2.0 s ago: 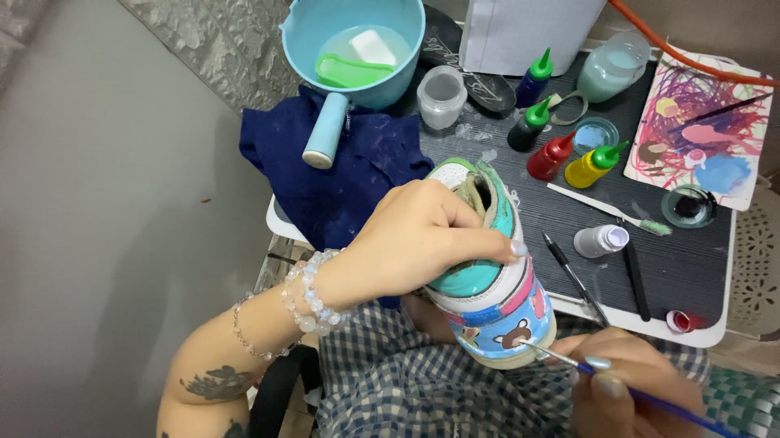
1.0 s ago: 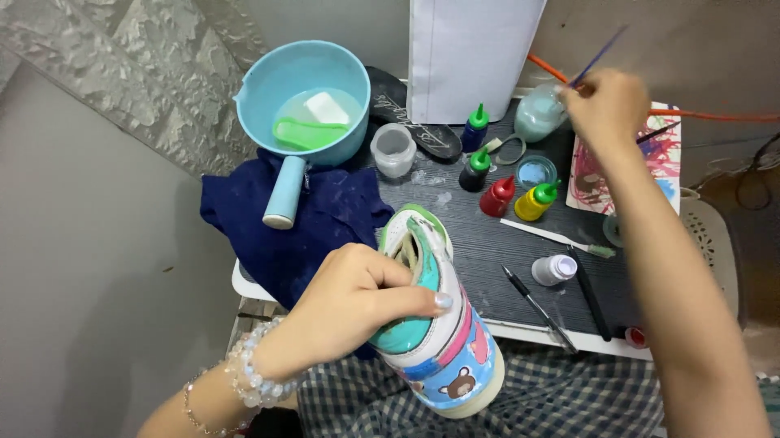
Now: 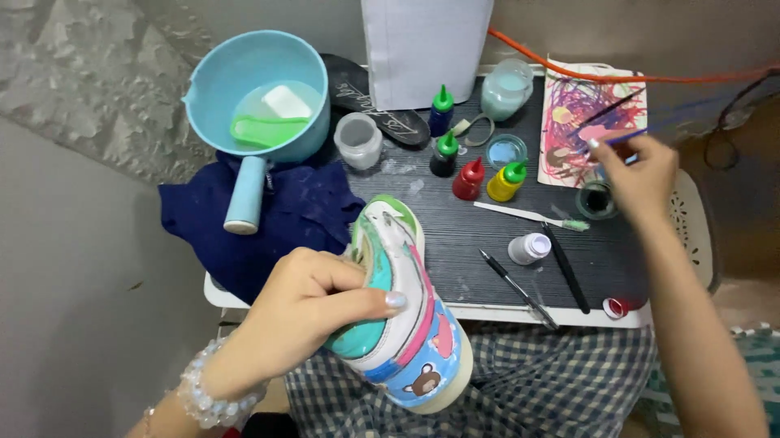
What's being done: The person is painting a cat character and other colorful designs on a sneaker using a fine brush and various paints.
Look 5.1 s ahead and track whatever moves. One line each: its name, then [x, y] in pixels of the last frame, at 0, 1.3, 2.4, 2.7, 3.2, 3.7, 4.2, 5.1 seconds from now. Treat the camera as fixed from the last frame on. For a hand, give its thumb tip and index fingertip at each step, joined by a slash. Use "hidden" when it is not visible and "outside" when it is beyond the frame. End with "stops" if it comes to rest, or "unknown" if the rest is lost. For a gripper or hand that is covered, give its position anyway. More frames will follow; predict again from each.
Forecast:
fine blue paintbrush: [640, 133] [633, 138] [598, 32] [662, 97] [630, 117] [639, 117] [631, 123] [635, 124]
left hand: [401, 302]/[327, 324] [401, 302]/[379, 331] [393, 303]/[346, 333] [395, 301]/[356, 332] [398, 302]/[347, 333] [399, 301]/[346, 332] [399, 301]/[355, 331] [399, 298]/[349, 326]
right hand: [592, 142]/[595, 147] [599, 145]/[600, 141] [568, 38]/[567, 42] [636, 95]/[629, 112] [608, 119]/[600, 136] [613, 118]/[607, 136] [606, 126]/[600, 134] [608, 127]/[602, 137]

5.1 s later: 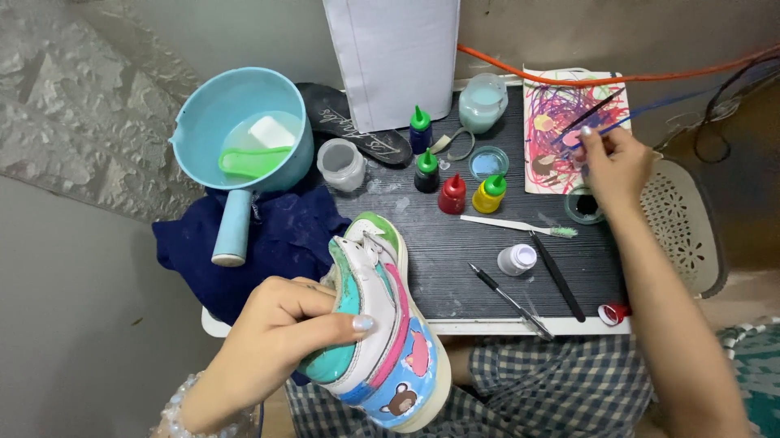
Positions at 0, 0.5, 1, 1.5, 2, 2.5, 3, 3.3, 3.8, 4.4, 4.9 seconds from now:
colorful painted sneaker: [381, 324] [381, 323] [381, 323] [375, 329] [366, 337] [366, 337] [364, 339] stops
fine blue paintbrush: [615, 125] [636, 150] [622, 166] [611, 273] [505, 417] [509, 408] [521, 408] [508, 407] [519, 407] [507, 414] [518, 409]
left hand: [373, 325]/[324, 358] [373, 325]/[328, 361] [373, 325]/[337, 360] [381, 305]/[309, 333] [385, 302]/[305, 335] [384, 305]/[310, 334] [383, 308]/[304, 334] [380, 311]/[297, 333] stops
right hand: [588, 130]/[584, 140] [606, 144]/[599, 147] [594, 165]/[604, 188] [610, 260]/[599, 276] outside/[500, 403] [526, 407]/[493, 378] [501, 400]/[490, 398] [486, 399]/[479, 395] [509, 392]/[492, 384] [484, 403]/[482, 419] [502, 394]/[488, 389]

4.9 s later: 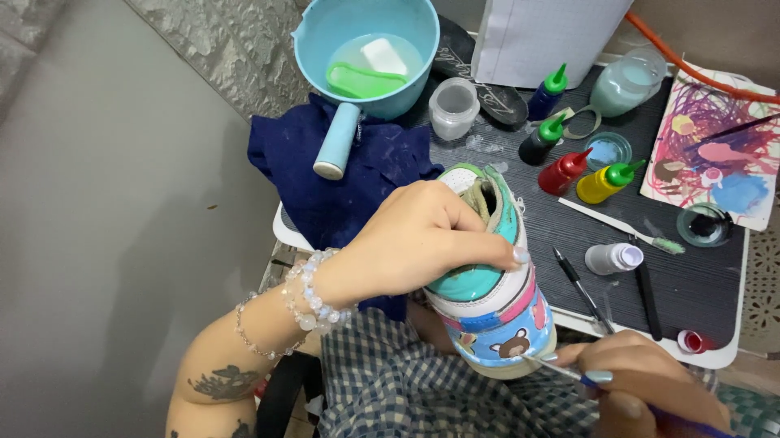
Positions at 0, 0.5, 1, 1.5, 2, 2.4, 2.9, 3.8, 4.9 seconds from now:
fine blue paintbrush: [631, 399] [628, 396] [626, 399] [628, 399] [624, 400] [625, 397] [604, 402] [611, 403] [614, 398]
right hand: [620, 380]/[592, 371] [609, 378]/[605, 412] [617, 375]/[586, 392] [600, 382]/[600, 410] [596, 390]/[592, 418] [621, 398]/[608, 411] [633, 415]/[587, 367] [604, 395]/[581, 396] [606, 397]/[595, 428]

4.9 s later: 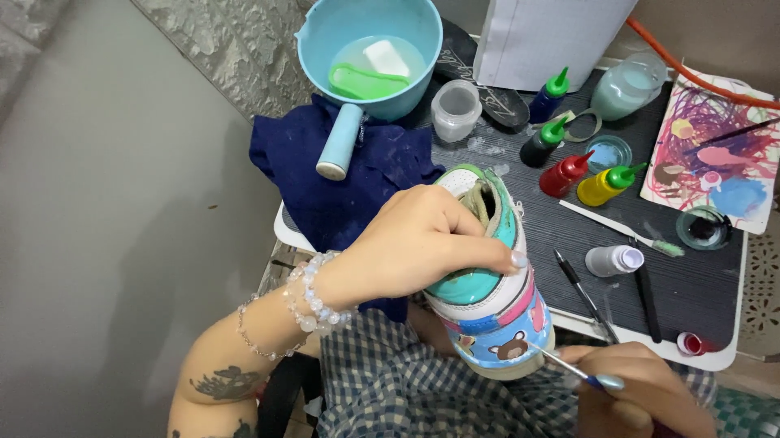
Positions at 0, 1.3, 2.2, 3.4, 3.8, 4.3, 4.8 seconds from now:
fine blue paintbrush: [615, 395] [610, 395] [611, 395] [610, 398] [613, 395] [567, 404] [566, 397]
right hand: [608, 394]/[597, 426] [608, 394]/[582, 396] [606, 400]/[605, 432] [606, 409]/[617, 424] [618, 380]/[586, 403] [521, 323]/[493, 322] [501, 301]/[480, 294]

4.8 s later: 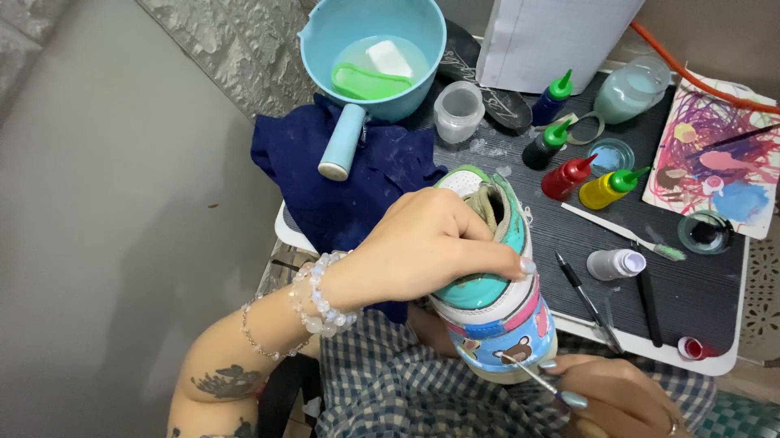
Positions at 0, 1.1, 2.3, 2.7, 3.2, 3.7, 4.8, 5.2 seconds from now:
colorful painted sneaker: [497, 283] [498, 280] [511, 259] [507, 262] stops
fine blue paintbrush: [563, 398] outside [595, 390] [592, 378] [590, 375] [585, 377] stops
left hand: [526, 268]/[441, 266] [514, 265]/[429, 253] [549, 229]/[457, 224] [548, 231]/[457, 222] [548, 232]/[459, 228] stops
right hand: [500, 301]/[479, 295] [753, 174]/[741, 182] [628, 392]/[586, 369] [609, 396]/[583, 380] [604, 382]/[574, 373] [593, 395]/[568, 362] [593, 386]/[562, 374] [617, 412]/[577, 369]

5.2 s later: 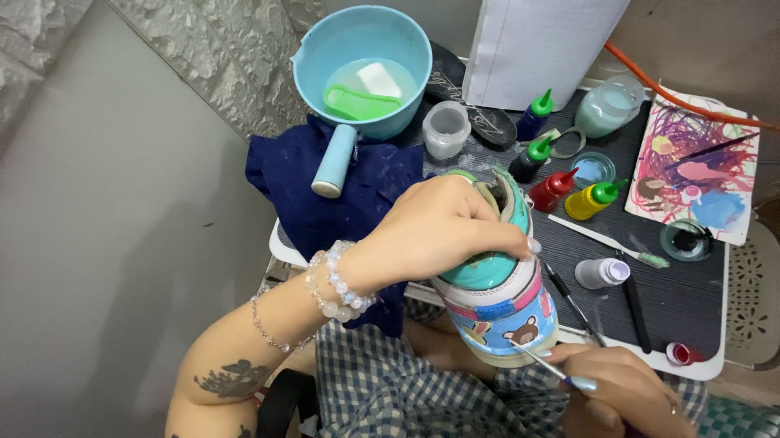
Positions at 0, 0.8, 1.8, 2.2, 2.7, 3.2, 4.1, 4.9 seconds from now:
colorful painted sneaker: [496, 275] [493, 274] [493, 275] [492, 277] [497, 268] [506, 262] [502, 274] [502, 274]
fine blue paintbrush: [580, 388] [626, 381] [625, 383] [672, 388] [744, 427] outside outside [405, 388]
left hand: [535, 248]/[451, 243] [521, 256]/[442, 249] [521, 257]/[442, 250] [522, 261]/[442, 257] [564, 321]/[507, 320] [588, 320]/[532, 327] [301, 324]/[313, 299] [363, 316]/[360, 318]
right hand: [612, 418]/[572, 377] [622, 371]/[594, 357] [622, 371]/[594, 358] [668, 387]/[636, 381] [745, 423]/[757, 416] outside outside [395, 383]/[385, 373]

